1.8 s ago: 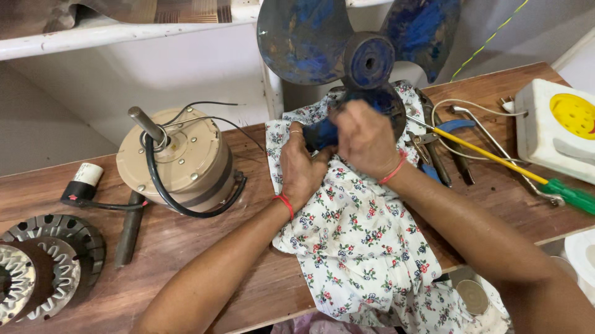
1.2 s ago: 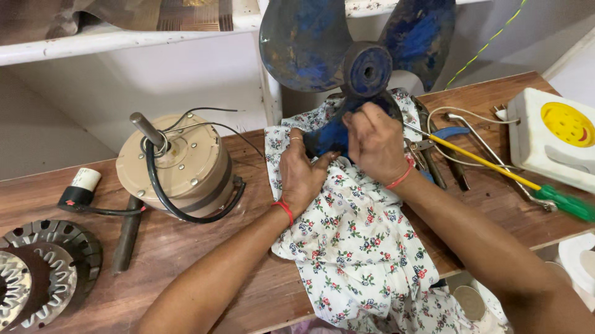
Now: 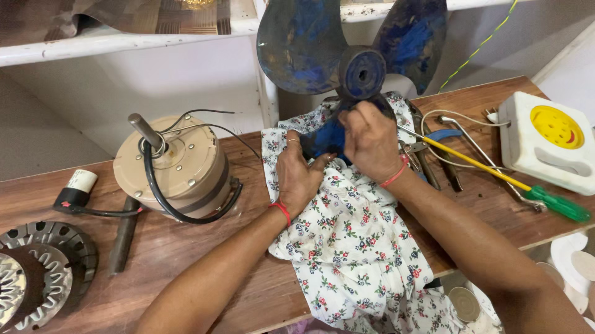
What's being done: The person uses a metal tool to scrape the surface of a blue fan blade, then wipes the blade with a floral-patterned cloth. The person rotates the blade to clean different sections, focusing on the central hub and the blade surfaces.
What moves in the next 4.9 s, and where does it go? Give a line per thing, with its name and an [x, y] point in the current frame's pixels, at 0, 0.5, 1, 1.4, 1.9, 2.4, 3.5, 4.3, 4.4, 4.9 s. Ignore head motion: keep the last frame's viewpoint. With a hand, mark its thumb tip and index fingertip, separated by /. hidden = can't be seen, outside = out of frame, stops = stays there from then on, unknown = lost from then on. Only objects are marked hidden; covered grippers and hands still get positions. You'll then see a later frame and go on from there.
small flat brown scraper: [341, 116] [326, 130] [344, 116] [336, 125] [356, 112] [348, 120] [333, 145] [365, 123] [362, 135] [356, 142]
left hand: [332, 155]/[304, 146] [327, 156]/[303, 146] [331, 155]/[302, 147] [331, 156]/[304, 147] [332, 155]/[304, 148] [335, 149]/[295, 126] [320, 144]/[313, 140] [352, 169]/[342, 159] [365, 200]/[355, 193] [335, 165]/[298, 162]
right hand: [349, 127]/[345, 118] [340, 132]/[334, 126] [346, 126]/[342, 121] [349, 130]/[344, 123] [353, 123]/[350, 119] [356, 120]/[353, 111] [377, 163]/[353, 160] [364, 131]/[365, 123] [359, 142]/[357, 134] [353, 147]/[352, 140]

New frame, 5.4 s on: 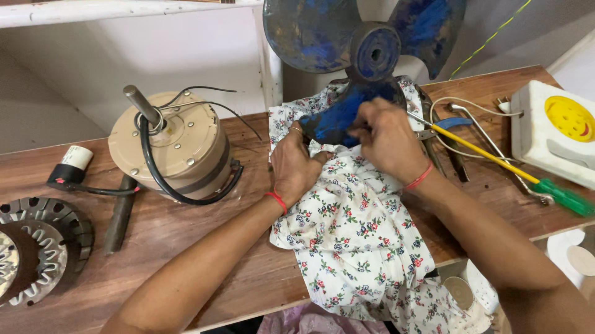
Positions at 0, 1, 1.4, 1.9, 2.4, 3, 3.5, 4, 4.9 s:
small flat brown scraper: [355, 128] [347, 126] [344, 125] [334, 133] [359, 105] [336, 132] [335, 126] [343, 110] [319, 128]
left hand: [331, 154]/[308, 138] [325, 149]/[307, 130] [333, 142]/[314, 132] [332, 144]/[310, 131] [330, 142]/[307, 126] [332, 142]/[310, 130] [327, 144]/[309, 131] [328, 144]/[309, 132] [326, 143]/[314, 127]
right hand: [360, 130]/[361, 126] [354, 131]/[354, 129] [356, 122]/[353, 116] [349, 130]/[347, 124] [350, 118]/[352, 116] [353, 135]/[347, 125] [338, 129]/[344, 125] [335, 120]/[339, 117] [334, 127]/[333, 116]

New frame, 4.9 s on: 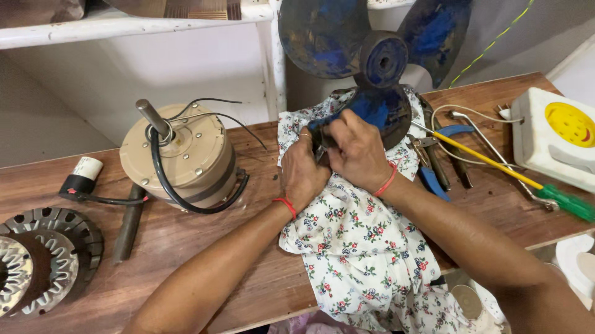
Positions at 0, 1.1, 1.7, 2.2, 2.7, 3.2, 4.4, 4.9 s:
small flat brown scraper: [324, 135] [370, 97] [358, 98] [348, 118] [319, 140] [331, 131] [339, 126] [324, 143]
left hand: [330, 151]/[318, 135] [338, 141]/[317, 135] [333, 138]/[325, 130] [335, 140]/[316, 125] [325, 146]/[317, 133] [331, 144]/[317, 136] [331, 146]/[317, 144] [324, 151]/[317, 136]
right hand: [338, 134]/[337, 124] [369, 104]/[371, 98] [358, 113]/[355, 98] [366, 110]/[355, 90] [334, 137]/[324, 122] [344, 134]/[333, 112] [354, 127]/[341, 105] [338, 144]/[326, 122]

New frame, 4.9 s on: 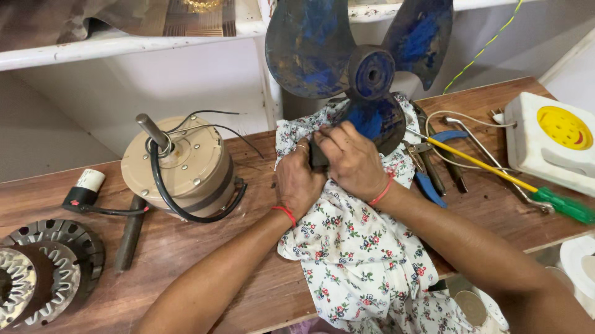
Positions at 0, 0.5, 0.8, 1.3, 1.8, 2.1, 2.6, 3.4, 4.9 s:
small flat brown scraper: [318, 153] [345, 123] [342, 128] [333, 139] [377, 99] [360, 110] [320, 150] [323, 146] [320, 150]
left hand: [319, 161]/[312, 147] [328, 155]/[311, 154] [326, 156]/[310, 150] [322, 158]/[310, 153] [332, 152]/[310, 153] [330, 149]/[312, 145] [322, 151]/[314, 145] stops
right hand: [332, 154]/[319, 133] [354, 129]/[345, 106] [352, 133]/[341, 113] [347, 145]/[333, 124] [373, 104]/[372, 92] [366, 124]/[358, 100] [333, 152]/[325, 131] [336, 140]/[332, 121] [331, 140]/[325, 121]

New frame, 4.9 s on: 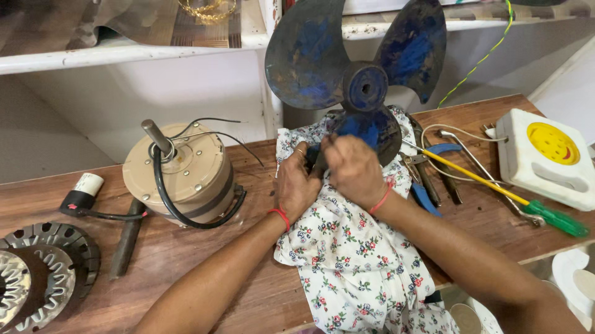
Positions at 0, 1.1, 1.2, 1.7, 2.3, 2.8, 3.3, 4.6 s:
blue three-blade fan propeller: [365, 88] [361, 87] [367, 85] [360, 88] [366, 87] [363, 88] [374, 90] [300, 82]
small flat brown scraper: [322, 160] [329, 141] [334, 137] [332, 135] [341, 135] [315, 165] [416, 105] [367, 161]
left hand: [326, 158]/[312, 154] [323, 162]/[313, 158] [324, 164]/[313, 158] [324, 162]/[311, 159] [328, 164]/[314, 159] [321, 161]/[313, 159] [341, 151]/[314, 131] [342, 111]/[343, 117]
right hand: [333, 150]/[327, 132] [336, 147]/[331, 133] [339, 147]/[334, 130] [337, 150]/[334, 133] [340, 150]/[337, 129] [326, 164]/[320, 150] [407, 108]/[408, 89] [379, 175]/[364, 165]

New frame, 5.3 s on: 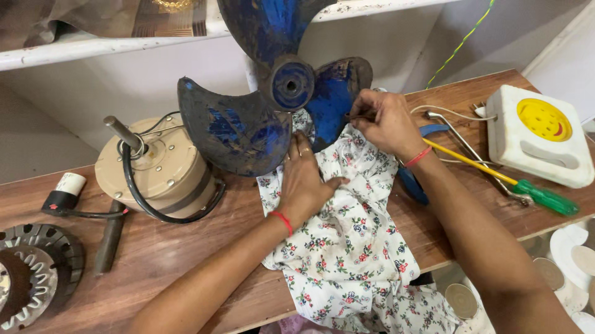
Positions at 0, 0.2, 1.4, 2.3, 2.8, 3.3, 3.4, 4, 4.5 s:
blue three-blade fan propeller: [290, 85] [290, 85] [294, 87] [296, 86] [295, 87] [300, 88] [302, 88] [287, 94] [295, 93]
small flat brown scraper: [358, 115] [360, 115] [355, 116] [344, 122] [338, 124] [343, 120] [348, 110] [369, 132] [379, 119]
left hand: [346, 176]/[298, 130] [337, 191]/[326, 150] [332, 153]/[307, 137] [319, 145]/[316, 130] [322, 144]/[317, 135] [325, 144]/[318, 134] [324, 144]/[318, 134] [321, 125]/[320, 133] [328, 129]/[325, 143]
right hand: [357, 122]/[358, 114] [356, 123]/[362, 116] [352, 121]/[350, 113] [345, 122]/[344, 117] [347, 117]/[343, 115] [346, 117]/[346, 114] [346, 118]/[343, 114] [366, 146]/[358, 142] [369, 129]/[371, 122]

